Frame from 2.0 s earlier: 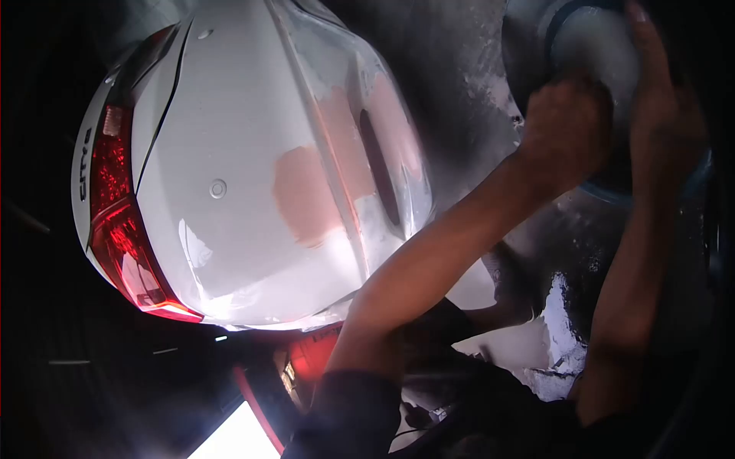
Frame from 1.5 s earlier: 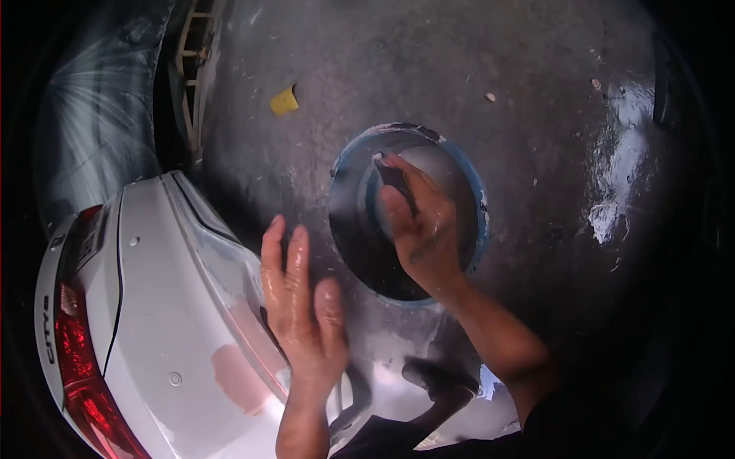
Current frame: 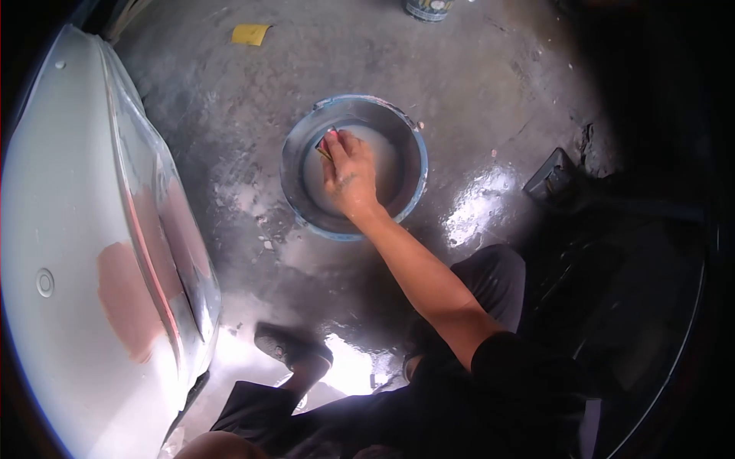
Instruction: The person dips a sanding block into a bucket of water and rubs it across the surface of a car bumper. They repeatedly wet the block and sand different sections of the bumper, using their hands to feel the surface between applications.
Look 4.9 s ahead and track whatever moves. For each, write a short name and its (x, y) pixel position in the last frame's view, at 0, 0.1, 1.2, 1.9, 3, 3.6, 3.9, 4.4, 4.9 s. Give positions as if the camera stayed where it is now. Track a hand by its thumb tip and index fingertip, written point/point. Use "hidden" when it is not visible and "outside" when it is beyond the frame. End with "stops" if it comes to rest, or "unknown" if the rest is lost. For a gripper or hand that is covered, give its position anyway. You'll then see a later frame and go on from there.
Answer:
pink foam sanding block: (327, 145) (322, 148) (346, 176) (385, 146) hidden (385, 150) (373, 149) stops
dark gray sandpaper sheet: (323, 150) (317, 155) (342, 184) (384, 151) hidden (385, 154) (374, 153) stops
right hand: (330, 156)/(331, 132) (326, 158)/(325, 133) (356, 191)/(346, 164) (381, 154)/(392, 133) (388, 160)/(396, 145) (383, 159)/(391, 141) (366, 152)/(372, 133) (364, 153)/(370, 134) (361, 155)/(366, 137)

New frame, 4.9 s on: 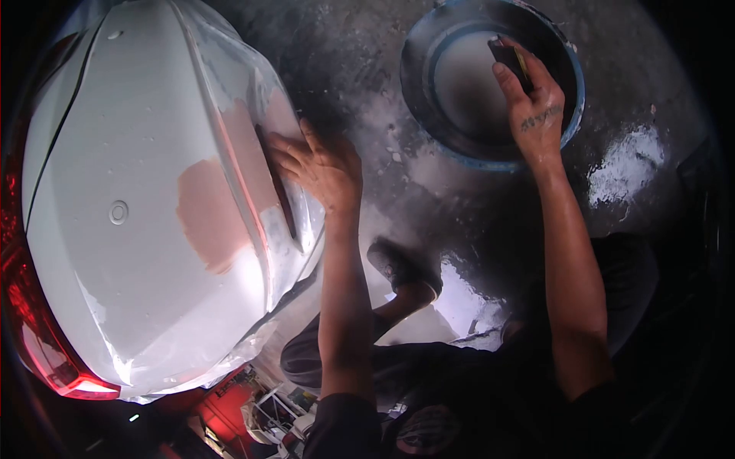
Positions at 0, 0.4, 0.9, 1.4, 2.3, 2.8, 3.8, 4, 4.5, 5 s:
pink foam sanding block: (509, 61) (513, 57) (313, 163) (290, 166) (293, 167) (282, 138) (278, 147) (281, 137) (290, 172) (296, 188)
dark gray sandpaper sheet: (511, 65) (514, 62) (312, 165) (290, 167) (293, 168) (281, 138) (277, 147) (280, 137) (289, 172) (296, 188)
left hand: (332, 136)/(292, 120) (345, 219)/(324, 197) (136, 319)/(110, 300) (151, 308)/(119, 281) (149, 311)/(117, 283) (146, 309)/(112, 283) (145, 309)/(112, 285) (147, 311)/(113, 288) (147, 310)/(115, 283) (151, 308)/(119, 280)
right hand: (500, 64)/(505, 41) (503, 60)/(505, 40) (310, 174)/(306, 152) (292, 180)/(292, 159) (291, 167)/(286, 152) (284, 155)/(281, 155) (277, 156)/(274, 134) (285, 150)/(279, 146) (295, 179)/(288, 167) (299, 194)/(292, 176)

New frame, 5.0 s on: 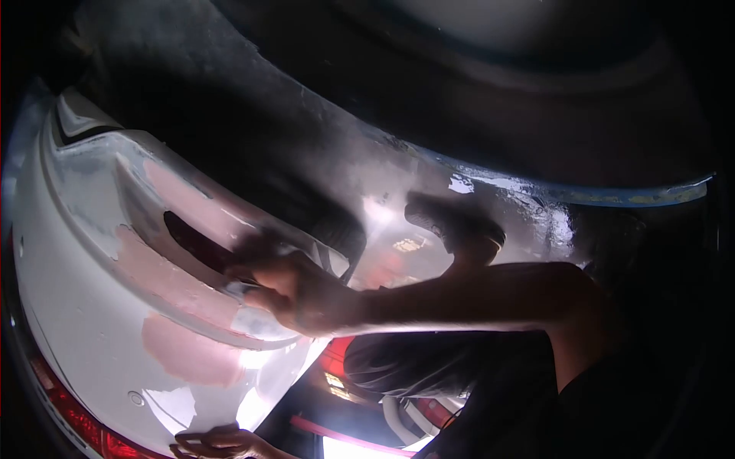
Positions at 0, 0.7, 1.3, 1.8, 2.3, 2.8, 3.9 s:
pink foam sanding block: (241, 287) (231, 275) (255, 293) (203, 254) (238, 292) (305, 312) (176, 265)
dark gray sandpaper sheet: (240, 288) (230, 276) (254, 294) (202, 256) (240, 297) (305, 314) (175, 267)
right hand: (248, 294)/(229, 272) (242, 289)/(227, 269) (263, 302)/(242, 274) (219, 278)/(207, 254) (288, 297)/(247, 263) (332, 299)/(295, 292) (194, 291)/(190, 268)

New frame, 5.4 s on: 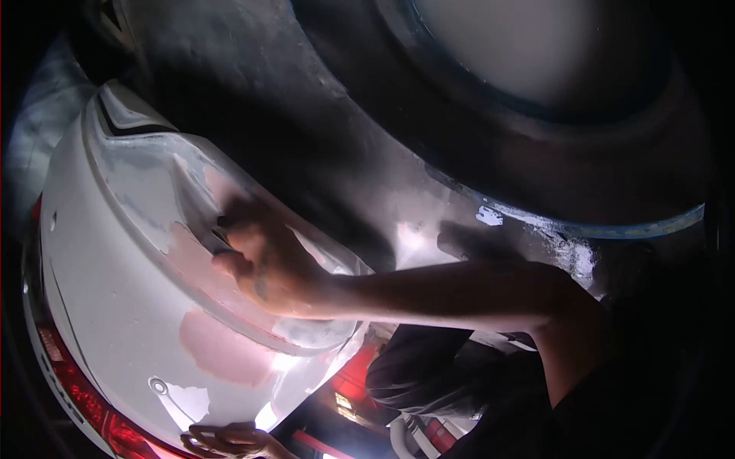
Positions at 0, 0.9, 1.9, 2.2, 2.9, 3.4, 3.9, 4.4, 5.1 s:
pink foam sanding block: (220, 239) (221, 233) (218, 230) (221, 234) (220, 256) (220, 253) (234, 261) (255, 277) (240, 260)
dark gray sandpaper sheet: (219, 240) (220, 234) (217, 232) (220, 235) (220, 256) (220, 253) (234, 263) (254, 279) (239, 261)
left hand: (224, 432)/(191, 420) (222, 437)/(188, 426) (219, 433)/(188, 427) (213, 433)/(186, 425) (352, 427)/(332, 408) outside outside (220, 447)/(190, 439) (219, 447)/(191, 441)
right hand: (226, 264)/(232, 257) (219, 252)/(238, 253) (222, 251)/(239, 256) (221, 247)/(235, 249) (213, 274)/(229, 256) (208, 265)/(218, 235) (229, 264)/(238, 262) (252, 291)/(259, 281) (238, 272)/(249, 269)

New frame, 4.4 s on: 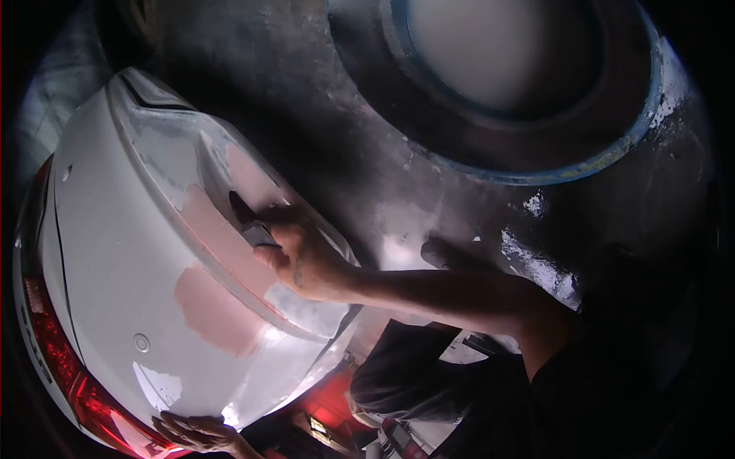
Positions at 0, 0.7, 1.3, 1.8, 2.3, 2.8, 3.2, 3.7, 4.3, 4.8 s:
pink foam sanding block: (260, 236) (250, 216) (246, 203) (234, 185) (249, 212) (243, 212) (254, 217) (242, 185) (238, 180) (237, 179)
dark gray sandpaper sheet: (258, 238) (248, 219) (244, 207) (231, 188) (247, 215) (240, 215) (252, 221) (239, 189) (234, 184) (234, 183)
left hand: (191, 421)/(160, 408) (191, 420)/(161, 410) (190, 416)/(164, 409) (191, 412)/(167, 407) (189, 408)/(167, 405) (189, 416)/(161, 407) (185, 412)/(162, 407) (180, 407)/(164, 408) (187, 414)/(158, 408) (186, 415)/(158, 405)
right hand: (255, 247)/(262, 242) (247, 227)/(255, 229) (252, 222)/(258, 218) (238, 210)/(250, 207) (242, 223)/(255, 225) (247, 230)/(253, 226) (247, 231)/(255, 232) (236, 207)/(249, 215) (235, 208)/(247, 204) (234, 193)/(245, 199)

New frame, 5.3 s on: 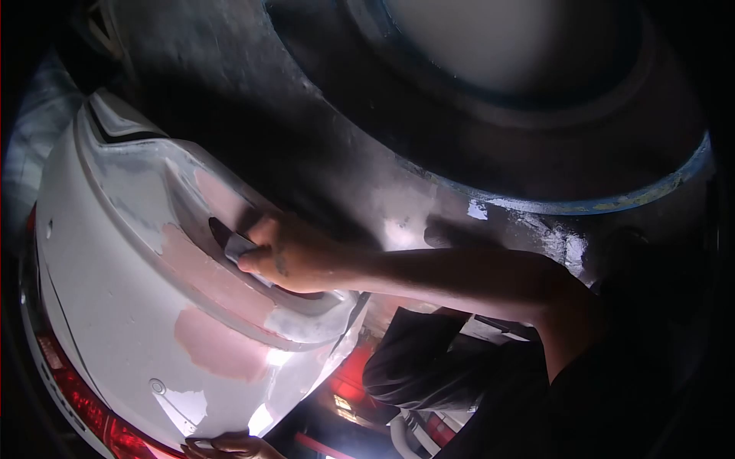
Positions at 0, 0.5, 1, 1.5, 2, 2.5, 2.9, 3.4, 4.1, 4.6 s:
pink foam sanding block: (240, 249) (233, 240) (237, 236) (272, 236) outside (518, 50) stops
dark gray sandpaper sheet: (239, 250) (231, 241) (235, 237) (271, 239) (379, 40) (260, 262) (267, 265) (250, 257) (237, 252) (222, 238)
left hand: (212, 442)/(185, 438) (213, 441)/(186, 436) (205, 441)/(185, 437) (208, 439)/(184, 437) (377, 326)/(352, 295) (311, 279)/(285, 216) (283, 287)/(275, 261) (198, 439)/(178, 439) (190, 428)/(168, 421) (188, 425)/(169, 422)
right hand: (239, 261)/(250, 253) (240, 255)/(253, 257) (241, 252)/(243, 245) (274, 239)/(270, 231) unknown

